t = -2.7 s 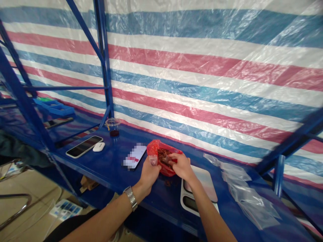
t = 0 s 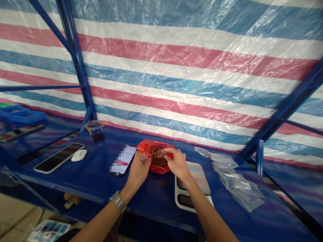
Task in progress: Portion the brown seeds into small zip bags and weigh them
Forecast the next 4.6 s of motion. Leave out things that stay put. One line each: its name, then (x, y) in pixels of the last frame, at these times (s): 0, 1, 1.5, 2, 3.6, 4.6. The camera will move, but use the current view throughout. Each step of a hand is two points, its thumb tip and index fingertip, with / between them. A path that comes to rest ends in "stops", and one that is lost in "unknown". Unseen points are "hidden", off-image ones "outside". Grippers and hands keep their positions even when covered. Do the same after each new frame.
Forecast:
small zip bag with seeds: (144, 160) (146, 160) hidden hidden (145, 168) (150, 160)
small clear scoop cup: (161, 154) (161, 157) (158, 162) (160, 153) (159, 158) (155, 154)
right hand: (167, 156)/(162, 151) (168, 158)/(160, 156) (162, 161)/(158, 159) (166, 155)/(161, 152) (163, 158)/(159, 155) (161, 156)/(156, 153)

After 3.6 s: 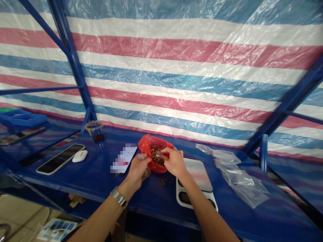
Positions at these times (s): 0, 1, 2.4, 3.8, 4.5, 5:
small zip bag with seeds: (145, 167) (149, 159) (149, 160) (146, 175) (149, 167) (150, 174)
small clear scoop cup: (159, 156) (154, 153) (154, 155) (162, 159) (167, 159) (161, 159)
left hand: (152, 159)/(151, 157) (156, 160)/(155, 155) (155, 166)/(156, 156) (156, 170)/(154, 165) (157, 167)/(156, 162) (156, 169)/(155, 165)
right hand: (163, 156)/(159, 154) (161, 154)/(155, 151) (161, 156)/(155, 153) (170, 161)/(163, 158) (170, 163)/(165, 160) (165, 163)/(157, 158)

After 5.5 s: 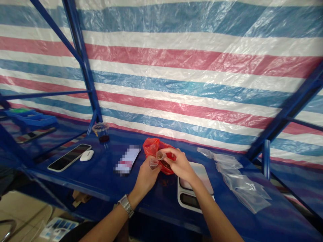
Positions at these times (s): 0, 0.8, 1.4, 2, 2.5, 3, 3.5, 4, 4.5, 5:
small zip bag with seeds: (153, 165) (154, 164) (161, 165) (171, 166) (201, 168) (205, 170) (197, 175) stops
small clear scoop cup: (160, 155) (158, 156) (164, 148) (163, 155) (162, 160) stops
right hand: (166, 159)/(160, 153) (163, 156)/(155, 155) (168, 152)/(164, 146) (175, 154)/(171, 147) (206, 161)/(205, 161) (210, 166)/(208, 164) (202, 162)/(199, 156) (221, 163)/(215, 162) (224, 158)/(218, 157) (204, 168)/(203, 164)

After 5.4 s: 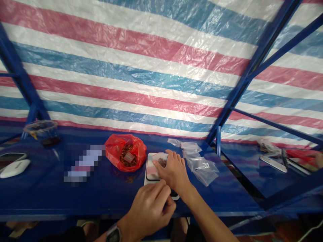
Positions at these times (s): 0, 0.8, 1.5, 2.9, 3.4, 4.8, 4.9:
small zip bag with seeds: (160, 161) (131, 144) (141, 143) (161, 162) (161, 161) (106, 157) (106, 157)
small clear scoop cup: (129, 157) (129, 157) (129, 157) hidden hidden (128, 150) (128, 150)
left hand: (164, 193)/(168, 203) (154, 193)/(158, 200) (142, 173)/(146, 176) (141, 154)/(143, 156) (138, 153)/(139, 152) (111, 157)/(113, 159) (111, 156)/(112, 158)
right hand: (157, 160)/(166, 151) (136, 146)/(131, 142) (140, 145)/(144, 137) (181, 147)/(176, 145) (159, 163)/(160, 152) (133, 152)/(128, 148) (133, 153)/(126, 149)

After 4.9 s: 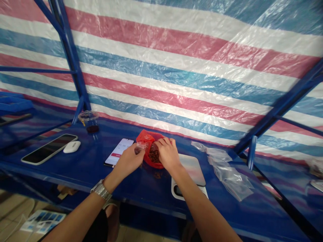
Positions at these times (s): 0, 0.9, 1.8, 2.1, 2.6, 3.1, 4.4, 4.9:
small zip bag with seeds: (140, 149) (140, 151) (164, 151) (161, 149) (164, 144) (189, 168) stops
small clear scoop cup: (155, 146) (158, 151) (167, 144) (165, 141) (161, 148) (157, 154) stops
left hand: (143, 150)/(143, 152) (147, 149)/(147, 151) (166, 151)/(164, 146) (165, 150)/(161, 145) (163, 145)/(162, 136) (192, 160)/(182, 146) (167, 144)/(167, 144) (187, 156)/(183, 148)
right hand: (160, 150)/(154, 145) (163, 156)/(157, 151) (177, 147)/(168, 141) (176, 145)/(165, 138) (167, 145)/(167, 138) (195, 159)/(193, 158) (202, 157)/(199, 159) (199, 157)/(196, 159)

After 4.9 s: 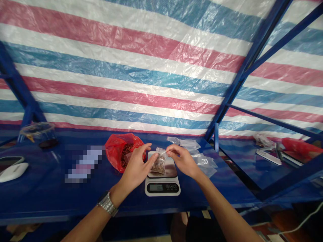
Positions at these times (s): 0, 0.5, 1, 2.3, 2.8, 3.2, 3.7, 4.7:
small zip bag with seeds: (159, 163) (161, 161) (164, 161) (160, 143) (160, 143) (160, 143) (160, 143) hidden
empty small zip bag: (173, 140) (173, 140) (173, 140) (173, 139) (164, 143) (161, 164) (122, 153) (98, 143)
left hand: (155, 153)/(153, 145) (160, 151)/(161, 150) (165, 152)/(165, 152) (140, 149)/(142, 142) (160, 150)/(156, 139) (163, 163)/(160, 149) (123, 143)/(123, 139) (107, 143)/(100, 132)
right hand: (167, 151)/(166, 154) (167, 149)/(169, 145) (168, 152)/(167, 145) (173, 133)/(172, 132) (164, 144)/(164, 135) (159, 163)/(159, 153) (146, 165)/(139, 162) (144, 142)/(135, 144)

